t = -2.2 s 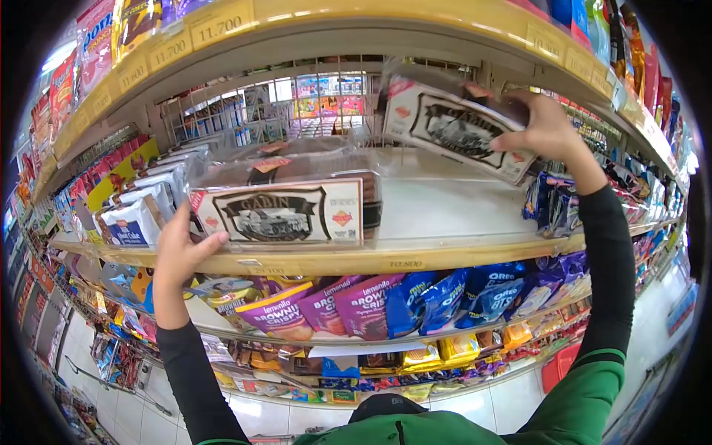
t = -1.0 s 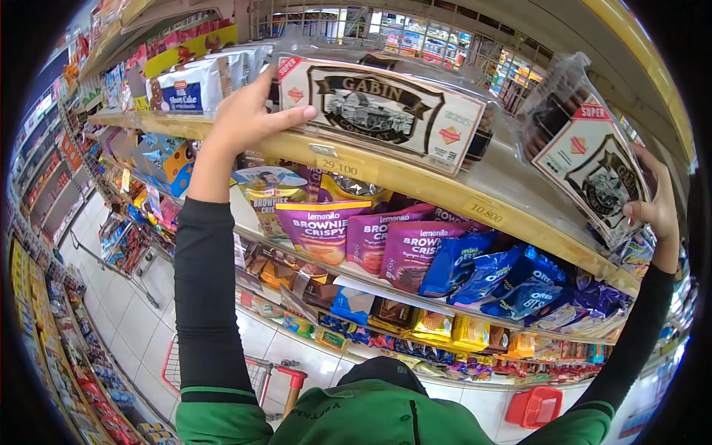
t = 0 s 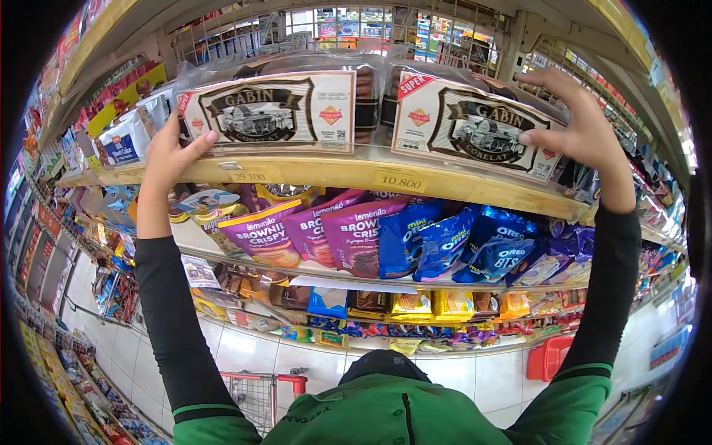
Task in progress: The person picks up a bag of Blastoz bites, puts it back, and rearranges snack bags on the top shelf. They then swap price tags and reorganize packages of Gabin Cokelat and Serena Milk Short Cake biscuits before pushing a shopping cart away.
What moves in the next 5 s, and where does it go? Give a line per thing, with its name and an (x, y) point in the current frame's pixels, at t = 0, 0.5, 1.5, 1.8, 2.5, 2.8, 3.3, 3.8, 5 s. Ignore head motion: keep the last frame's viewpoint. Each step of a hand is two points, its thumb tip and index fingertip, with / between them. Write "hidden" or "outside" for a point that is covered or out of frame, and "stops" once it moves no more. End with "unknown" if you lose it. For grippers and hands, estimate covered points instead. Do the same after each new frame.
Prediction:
yellow 10.800 price tag: (400, 180) (400, 180) (394, 184) (381, 270) (581, 209) (574, 199) hidden hidden hidden
yellow 10.900 price tag: hidden (534, 205) (534, 205) (534, 205) (534, 205) (534, 205) (534, 205) (543, 206) (524, 239)
left hand: (211, 134)/(191, 101) (277, 198)/(272, 155) (323, 229)/(328, 186) (318, 219)/(332, 166) (422, 225)/(445, 170) (426, 228)/(447, 174) (419, 247)/(443, 196) (417, 251)/(441, 198) (440, 234)/(447, 188)
right hand: (527, 136)/(522, 86) (454, 207)/(444, 174) (454, 198)/(462, 195) (425, 273)/(436, 265) (583, 225)/(588, 217) (581, 217)/(584, 207) (563, 204)/(566, 199) (556, 215)/(562, 211) (550, 251)/(555, 238)

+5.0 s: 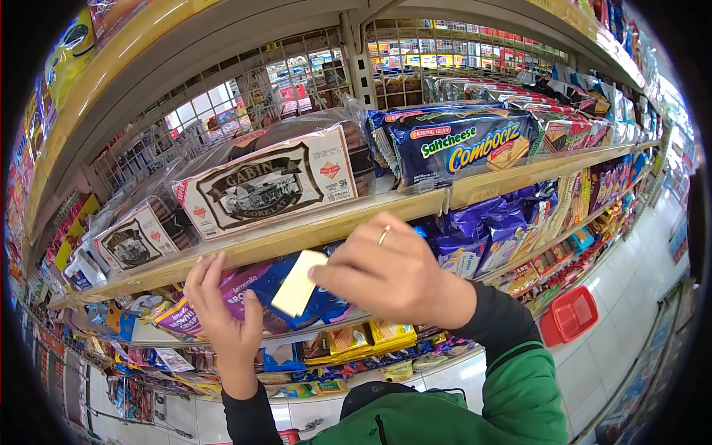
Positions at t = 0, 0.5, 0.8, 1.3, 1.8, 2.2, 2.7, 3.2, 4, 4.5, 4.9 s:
Gabin Cokelat biscuit package: (265, 184) (265, 184) (265, 184) (265, 184) (265, 184) (265, 184) (265, 184) (262, 184) (271, 193) (279, 189) (279, 189)
yellow 10.900 price tag: (298, 283) (281, 314) (292, 301) (379, 230) (284, 221) (285, 224) hidden hidden hidden hidden hidden
left hand: (244, 297)/(226, 261) (283, 317)/(296, 303) (301, 307)/(303, 291) (286, 281)/(251, 238) (276, 298)/(252, 260) (276, 290)/(260, 249) (272, 293)/(244, 256) (266, 295)/(239, 262) (115, 274)/(100, 263) (116, 285)/(113, 276) (118, 287)/(112, 277)
right hand: (344, 282)/(330, 270) (318, 309)/(301, 294) (320, 306)/(311, 285) (396, 224)/(394, 211) (306, 213)/(296, 203) (307, 212)/(294, 205) (362, 223)/(352, 222) (282, 183)/(258, 142) (266, 201)/(218, 147) (144, 162)/(144, 122) (154, 194)/(153, 173)

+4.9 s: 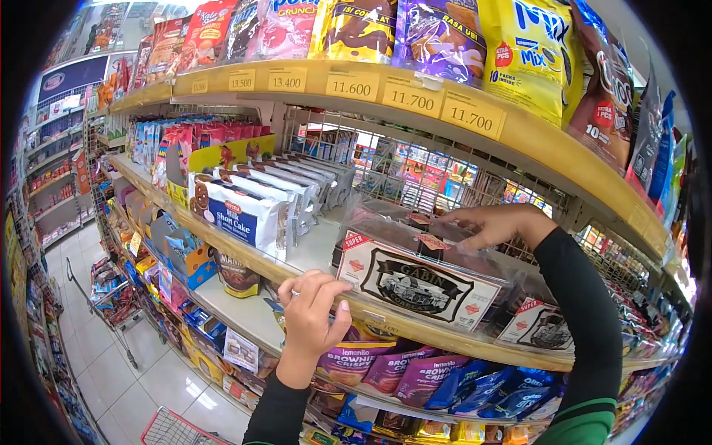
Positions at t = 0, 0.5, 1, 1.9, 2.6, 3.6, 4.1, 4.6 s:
shopping cart with red trim: (181, 431) (181, 431) (181, 431) (181, 431) (181, 431) outside (170, 444) (146, 408)
left hand: (344, 303)/(346, 288) (342, 302)/(343, 289) (345, 301)/(346, 287) (341, 310)/(346, 292) (201, 401)/(188, 388) outside outside outside/(186, 443)
right hand: (460, 255)/(441, 221) (473, 256)/(444, 221) (560, 329)/(553, 279) outside outside outside outside (258, 384)/(259, 371)

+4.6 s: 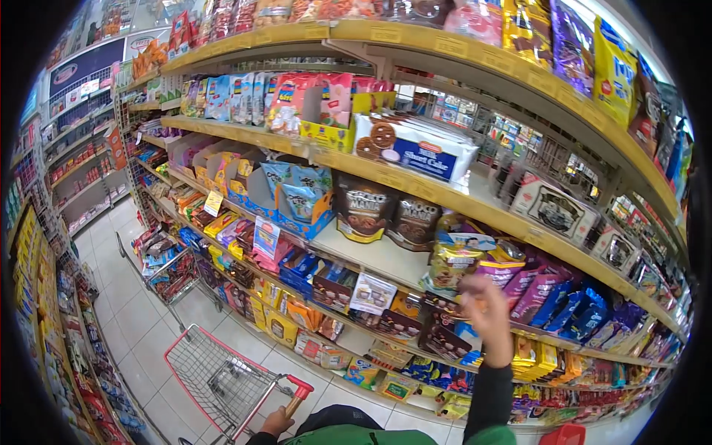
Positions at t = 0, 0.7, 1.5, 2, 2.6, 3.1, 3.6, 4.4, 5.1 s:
Serena Milk Short Cake pack: (414, 150) (401, 147) (349, 286) (235, 341) (300, 292) (335, 273) (303, 262) (247, 271) (234, 270)
shopping cart with red trim: (225, 384) (209, 358) (205, 344) stops
left hand: (295, 422)/(284, 414) (269, 405)/(262, 400) (281, 371)/(274, 354) (237, 309)/(244, 301) (308, 273)/(326, 282) (331, 251)/(360, 268) (294, 240)/(329, 249) (255, 249)/(263, 252) (241, 250)/(250, 253)
right hand: (464, 300)/(467, 287) (423, 167)/(443, 143) (365, 314)/(381, 305) (323, 356)/(338, 329) (457, 318)/(469, 304) (460, 301)/(469, 287) (449, 298)/(460, 284) (439, 214)/(441, 199) (434, 196)/(432, 186)

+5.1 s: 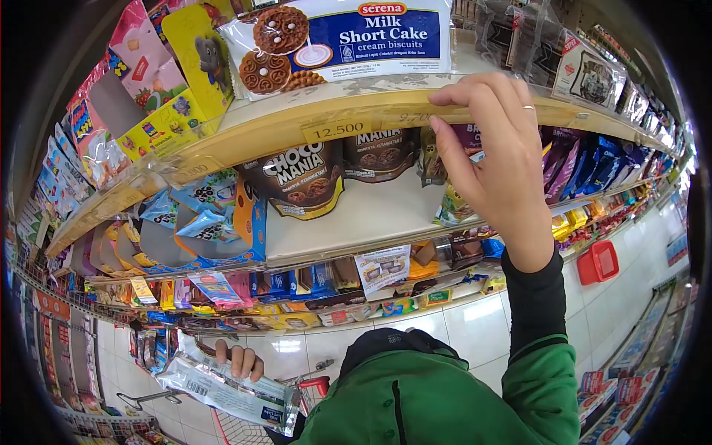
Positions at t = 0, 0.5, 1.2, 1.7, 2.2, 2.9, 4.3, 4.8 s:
yellow 9.700 price tag: (418, 117) (417, 117) (417, 116) (405, 115) (413, 88) hidden hidden hidden
Serena Milk Short Cake pack: (228, 386) (230, 393) (228, 397) (225, 394) (224, 394) (225, 398) (213, 342) (212, 314)
left hand: (211, 367)/(223, 361) (212, 373)/(224, 366) (211, 371)/(223, 370) (208, 371)/(222, 369) (209, 369)/(220, 371) (211, 373)/(222, 374) (189, 356)/(189, 330) (205, 341)/(194, 311)
right hand: (449, 120)/(448, 104) (445, 125)/(438, 108) (444, 118)/(449, 107) (441, 112)/(449, 102) (440, 90)/(446, 83) (360, 98)/(361, 96) (368, 145)/(360, 109) (381, 152)/(357, 116)

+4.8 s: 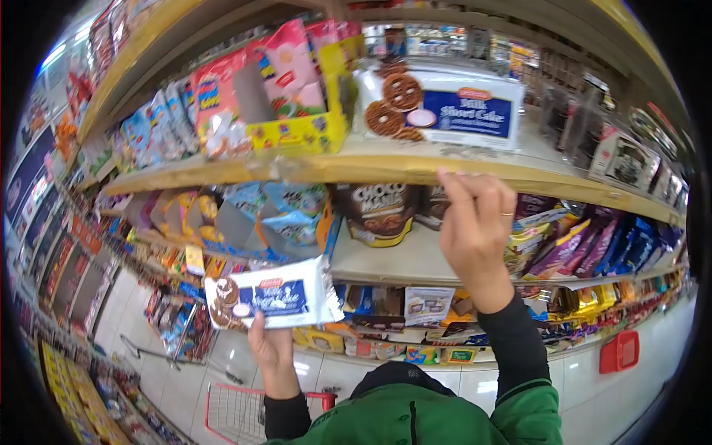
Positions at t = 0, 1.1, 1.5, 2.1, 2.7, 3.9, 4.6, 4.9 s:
Serena Milk Short Cake pack: (273, 295) (278, 303) (279, 299) (283, 303) (317, 308) (428, 120) (439, 131) (439, 131)
left hand: (259, 313)/(256, 288) (295, 326)/(272, 301) (290, 326)/(271, 300) (294, 334)/(275, 301) (328, 350)/(310, 300) (308, 335)/(284, 306) (329, 294)/(314, 274) (357, 293)/(356, 272)
right hand: (457, 201)/(449, 172) (458, 203)/(441, 175) (458, 196)/(451, 174) (456, 195)/(447, 179) (364, 319)/(356, 259) (452, 119)/(429, 76) (588, 142)/(578, 130) (500, 335)/(497, 331)

